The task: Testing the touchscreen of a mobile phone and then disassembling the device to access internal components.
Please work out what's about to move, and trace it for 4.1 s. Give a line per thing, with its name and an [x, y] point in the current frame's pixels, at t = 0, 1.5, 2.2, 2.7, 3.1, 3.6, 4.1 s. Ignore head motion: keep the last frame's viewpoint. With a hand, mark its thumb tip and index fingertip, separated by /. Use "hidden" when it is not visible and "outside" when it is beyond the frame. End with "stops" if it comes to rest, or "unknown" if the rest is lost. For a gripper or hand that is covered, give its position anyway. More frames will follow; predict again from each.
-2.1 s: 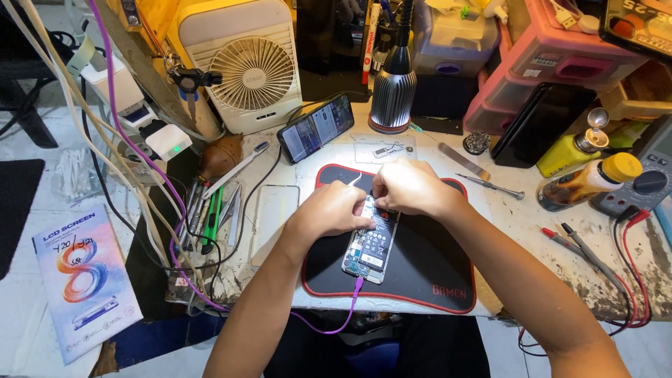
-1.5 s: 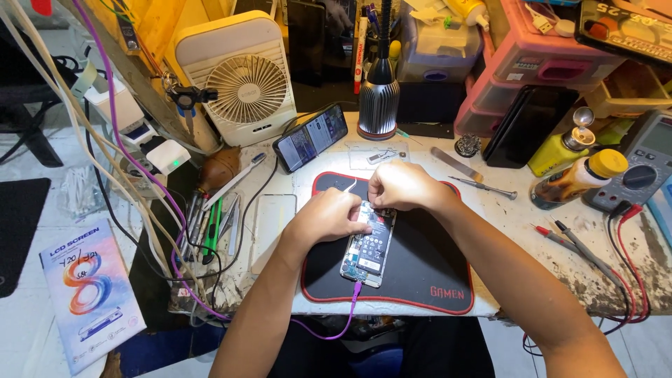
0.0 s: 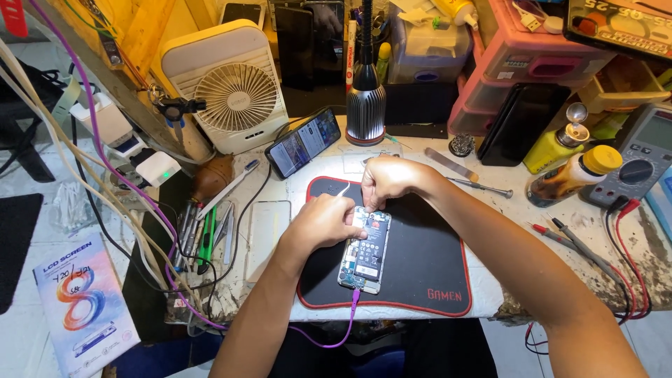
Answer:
right hand: [369, 212]/[365, 207] [369, 216]/[369, 212] [368, 212]/[368, 209] [369, 221]/[375, 217] stops

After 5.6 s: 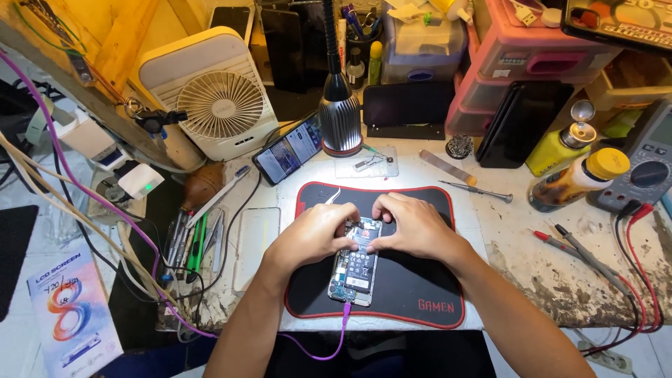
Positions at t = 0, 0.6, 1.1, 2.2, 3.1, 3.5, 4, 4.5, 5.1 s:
left hand: [354, 245]/[357, 221] [355, 249]/[351, 226] [357, 232]/[351, 223] [361, 237]/[364, 226] [359, 239]/[359, 224] [363, 241]/[352, 226] [354, 227]/[348, 226] [349, 225]/[347, 224] [367, 212]/[366, 216]
right hand: [371, 249]/[378, 220] [371, 249]/[378, 220] [370, 248]/[379, 220] [369, 249]/[376, 218] [369, 247]/[376, 217] [367, 251]/[374, 218] [368, 249]/[375, 217] [371, 249]/[374, 218] [371, 210]/[361, 204]

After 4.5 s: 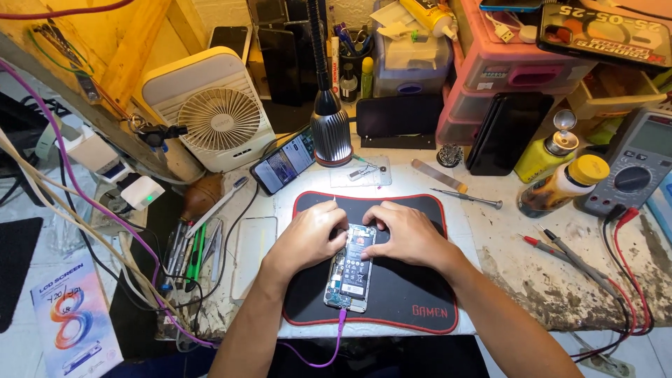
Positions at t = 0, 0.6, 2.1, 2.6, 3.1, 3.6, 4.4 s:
small phone camera module: hidden [363, 221] [352, 201] [353, 205] [354, 210] [355, 211] [353, 216]
left hand: [344, 233]/[341, 232] [360, 220]/[360, 224] [352, 204]/[353, 197] [357, 212]/[357, 201] [356, 215]/[356, 206] [356, 216]/[357, 210] [355, 219]/[354, 217]
right hand: [364, 256]/[368, 226] [363, 217]/[353, 212] [357, 199]/[357, 198] [357, 210]/[355, 207] [359, 213]/[356, 210] [359, 214]/[359, 214] [357, 220]/[355, 218]

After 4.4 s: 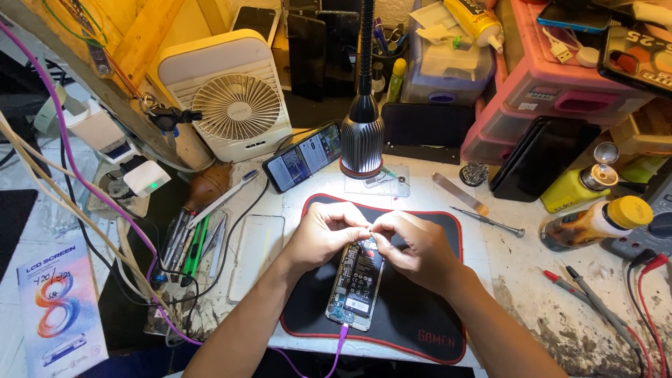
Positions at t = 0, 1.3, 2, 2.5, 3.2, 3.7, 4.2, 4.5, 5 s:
small phone camera module: [371, 230] [370, 225] [372, 224] [372, 225] [369, 222] [370, 220] stops
left hand: [373, 234]/[372, 231] [374, 229]/[372, 225] [373, 226]/[371, 223] [372, 227]/[372, 225] [366, 223]/[369, 224] [367, 218]/[369, 220] [371, 216]/[375, 212] [373, 218]/[378, 216] [371, 215]/[374, 219]
right hand: [375, 235]/[373, 233] [374, 232]/[372, 226] [373, 226]/[374, 227] [375, 226]/[377, 229] [372, 225]/[369, 225] [371, 222]/[368, 225] [375, 219]/[375, 217] [380, 217]/[377, 214] [378, 217]/[375, 208]

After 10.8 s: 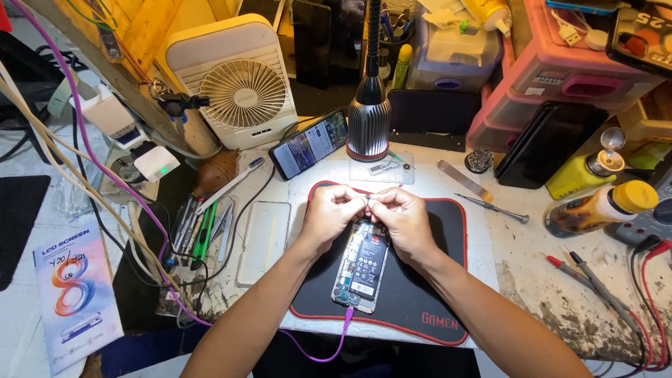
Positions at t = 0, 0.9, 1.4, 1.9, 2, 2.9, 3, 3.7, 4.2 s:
small phone camera module: [368, 197] [369, 196] [369, 198] [370, 202] [370, 201] [348, 175] [343, 170] [328, 169] [348, 177]
curved metal tweezers: hidden hidden hidden hidden hidden [332, 214] [332, 214] [344, 235] [385, 187]
left hand: [364, 199]/[368, 198] [366, 198]/[371, 202] [371, 194]/[374, 200] [367, 197]/[365, 201] [368, 198]/[365, 202] [346, 179]/[344, 166] [339, 175]/[339, 164] [324, 171]/[326, 161] [345, 181]/[350, 169]
right hand: [369, 204]/[369, 202] [374, 199]/[372, 199] [371, 202]/[371, 197] [378, 198]/[373, 192] [378, 199]/[374, 194] [403, 180]/[395, 178] [398, 181]/[391, 181] [343, 214]/[352, 211] [389, 191]/[394, 160]

